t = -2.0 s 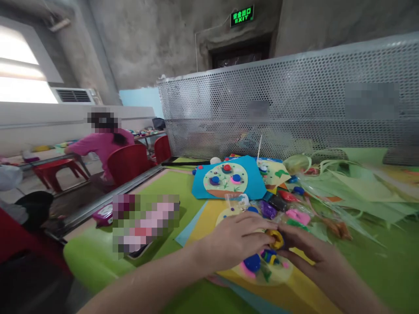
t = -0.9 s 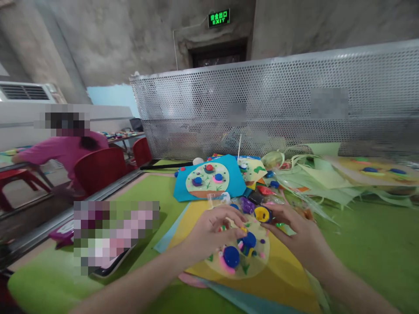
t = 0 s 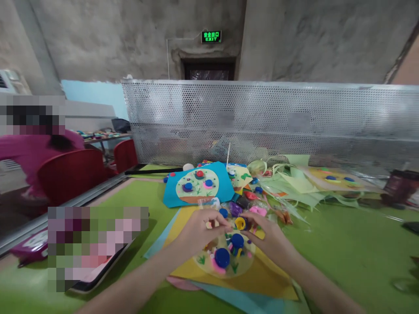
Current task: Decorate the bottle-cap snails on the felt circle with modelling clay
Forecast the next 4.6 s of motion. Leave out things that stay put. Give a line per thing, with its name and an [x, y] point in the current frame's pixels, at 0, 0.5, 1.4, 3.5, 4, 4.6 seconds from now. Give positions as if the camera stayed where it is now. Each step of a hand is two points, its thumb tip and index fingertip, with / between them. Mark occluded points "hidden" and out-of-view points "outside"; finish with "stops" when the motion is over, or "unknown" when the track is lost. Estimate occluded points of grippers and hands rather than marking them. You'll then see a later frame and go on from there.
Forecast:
blue bottle cap with yellow clay: [241, 223] [240, 224] [251, 239] [267, 264] [236, 237] [237, 241]
left hand: [230, 227]/[228, 232] [232, 229]/[224, 237] [239, 241]/[227, 254] [221, 218]/[222, 226] [233, 239]/[235, 244] [233, 243]/[235, 253]
right hand: [244, 230]/[240, 218] [244, 231]/[239, 217] [245, 246]/[241, 244] [266, 271]/[246, 257] [227, 251]/[228, 237] [229, 251]/[235, 239]

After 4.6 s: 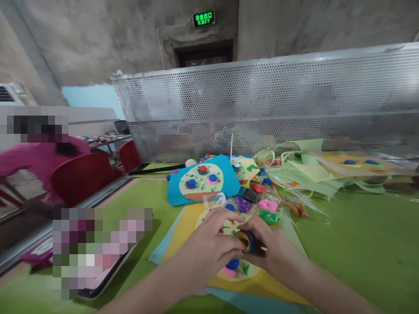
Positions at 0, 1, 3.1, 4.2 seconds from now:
blue bottle cap with yellow clay: [245, 242] [244, 225] [184, 220] [184, 220]
left hand: [240, 246]/[243, 257] [239, 237]/[230, 236] [230, 229]/[232, 228] [214, 208]/[211, 215]
right hand: [236, 253]/[243, 239] [240, 236]/[238, 221] [205, 220]/[206, 209] [261, 212]/[260, 208]

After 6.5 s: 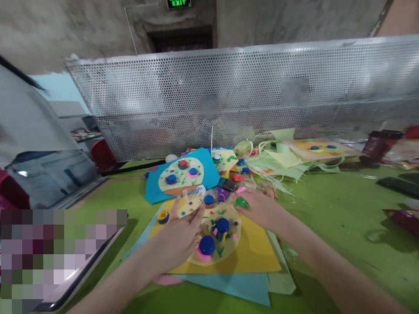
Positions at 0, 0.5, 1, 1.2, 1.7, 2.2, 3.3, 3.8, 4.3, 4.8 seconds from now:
left hand: [194, 233]/[209, 205] [194, 234]/[211, 204] [197, 232]/[210, 204] [196, 228]/[209, 200] [198, 224]/[209, 200] [200, 224]/[206, 205] [184, 214]/[183, 209] [177, 216]/[197, 193] [182, 211]/[196, 189] [187, 215]/[202, 192]
right hand: [237, 205]/[237, 199] [237, 206]/[236, 200] [239, 205]/[238, 198] [239, 206]/[237, 200] [239, 207]/[237, 201] [239, 207]/[237, 201] [244, 211]/[243, 206] [241, 206]/[223, 196] [248, 198]/[237, 188] [244, 202]/[242, 196]

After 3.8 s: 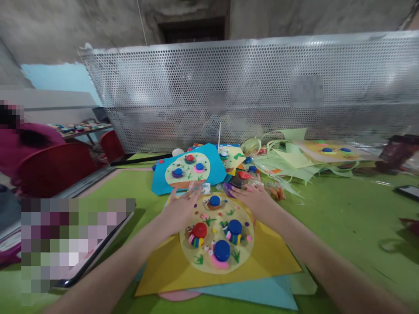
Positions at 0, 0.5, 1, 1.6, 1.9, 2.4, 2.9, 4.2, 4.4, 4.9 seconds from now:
bag of black clay: [237, 182] [237, 182] [237, 182] [237, 182] [237, 182] [237, 182] hidden [220, 191] [211, 200] [221, 203]
left hand: [182, 209]/[203, 188] [188, 204]/[202, 184] [192, 208]/[208, 187] [193, 195]/[199, 176] [196, 194]/[200, 181] [187, 186]/[192, 185] [198, 203]/[197, 198] [208, 200]/[209, 206] [209, 203]/[210, 213] [211, 217]/[210, 225]
right hand: [247, 204]/[228, 193] [254, 196]/[243, 185] [250, 199]/[248, 193] [252, 197]/[243, 186] [252, 191]/[241, 181] [254, 185]/[247, 181] [241, 186]/[240, 180] [231, 194]/[224, 190] [229, 204]/[231, 196] [236, 209]/[244, 220]

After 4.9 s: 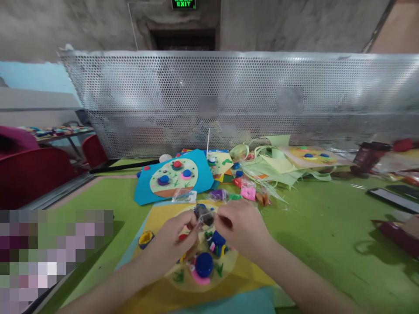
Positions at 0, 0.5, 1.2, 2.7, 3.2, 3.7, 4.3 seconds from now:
bag of black clay: [204, 214] [206, 220] [207, 216] [203, 215] [195, 220] [193, 222] [195, 224]
blue card with snail artwork: [175, 177] [175, 177] [175, 177] [175, 177] [169, 178] [153, 187] [168, 182]
left hand: [194, 229]/[192, 237] [189, 215]/[192, 222] [190, 213]/[184, 186] [189, 212]/[169, 179] [182, 217]/[178, 180] [183, 215]/[177, 179] [183, 220]/[182, 182]
right hand: [220, 219]/[227, 231] [214, 238]/[202, 208] [209, 234]/[204, 207] [209, 215]/[206, 202] [196, 175]/[198, 174] [187, 181]/[190, 180] [204, 177]/[205, 176]

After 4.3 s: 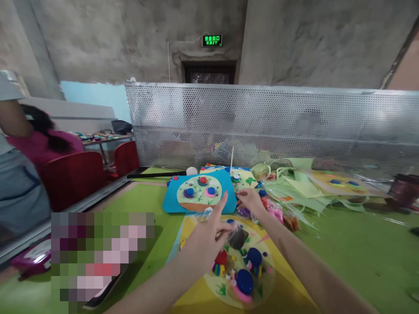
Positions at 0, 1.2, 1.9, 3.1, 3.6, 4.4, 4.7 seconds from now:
bag of black clay: [238, 236] [250, 239] [251, 238] [258, 226] [284, 232] hidden hidden
left hand: [227, 230]/[224, 195] [232, 239]/[207, 193] [235, 229]/[210, 192] [237, 222]/[208, 194] [242, 230]/[211, 195] [242, 231]/[215, 197] [242, 230]/[217, 198]
right hand: [232, 192]/[233, 190] [246, 253]/[238, 230] [246, 252]/[240, 228] [254, 234]/[251, 218] [277, 236]/[283, 235] [275, 234]/[266, 234] [277, 235]/[268, 238]

